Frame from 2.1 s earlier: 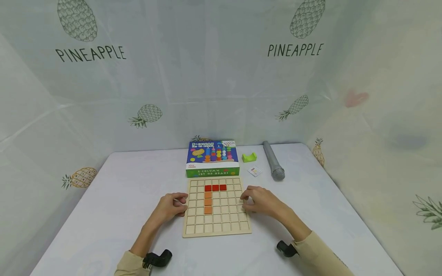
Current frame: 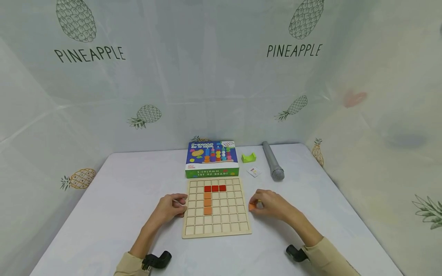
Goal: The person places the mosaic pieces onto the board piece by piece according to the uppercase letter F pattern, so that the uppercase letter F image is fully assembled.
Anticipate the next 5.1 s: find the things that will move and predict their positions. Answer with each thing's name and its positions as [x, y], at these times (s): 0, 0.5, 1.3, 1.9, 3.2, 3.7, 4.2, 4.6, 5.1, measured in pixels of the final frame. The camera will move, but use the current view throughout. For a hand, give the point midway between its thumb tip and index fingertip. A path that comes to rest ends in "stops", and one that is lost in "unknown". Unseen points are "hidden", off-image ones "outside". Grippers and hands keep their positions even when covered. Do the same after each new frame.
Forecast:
orange square tile: [252, 207] [241, 208] [211, 217] [207, 218] stops
right hand: [253, 212] [241, 213] [211, 221] [206, 222] [218, 214] [245, 204] [260, 202] stops

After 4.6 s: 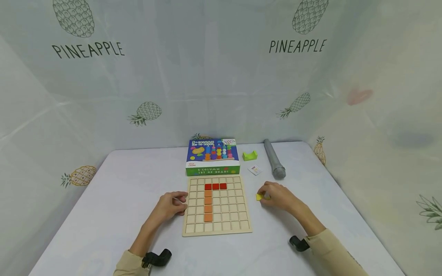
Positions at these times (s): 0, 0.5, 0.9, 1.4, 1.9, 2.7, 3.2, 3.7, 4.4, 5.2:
yellow square tile: [259, 197] [259, 197] [257, 197] [242, 198] [223, 200] [216, 201] stops
right hand: [262, 201] [262, 201] [259, 200] [244, 202] [224, 204] [216, 205] [216, 205] [230, 202] [266, 203] [272, 205]

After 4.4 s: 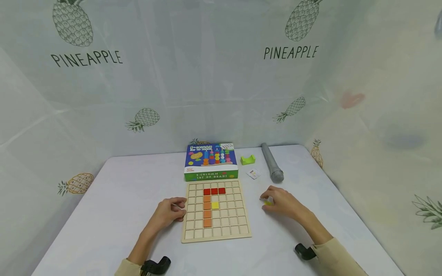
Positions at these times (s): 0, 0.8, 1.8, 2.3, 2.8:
yellow square tile: [269, 204] [269, 204] [265, 200] [244, 202] [227, 205]
right hand: [265, 206] [270, 208] [268, 204] [244, 206] [227, 210]

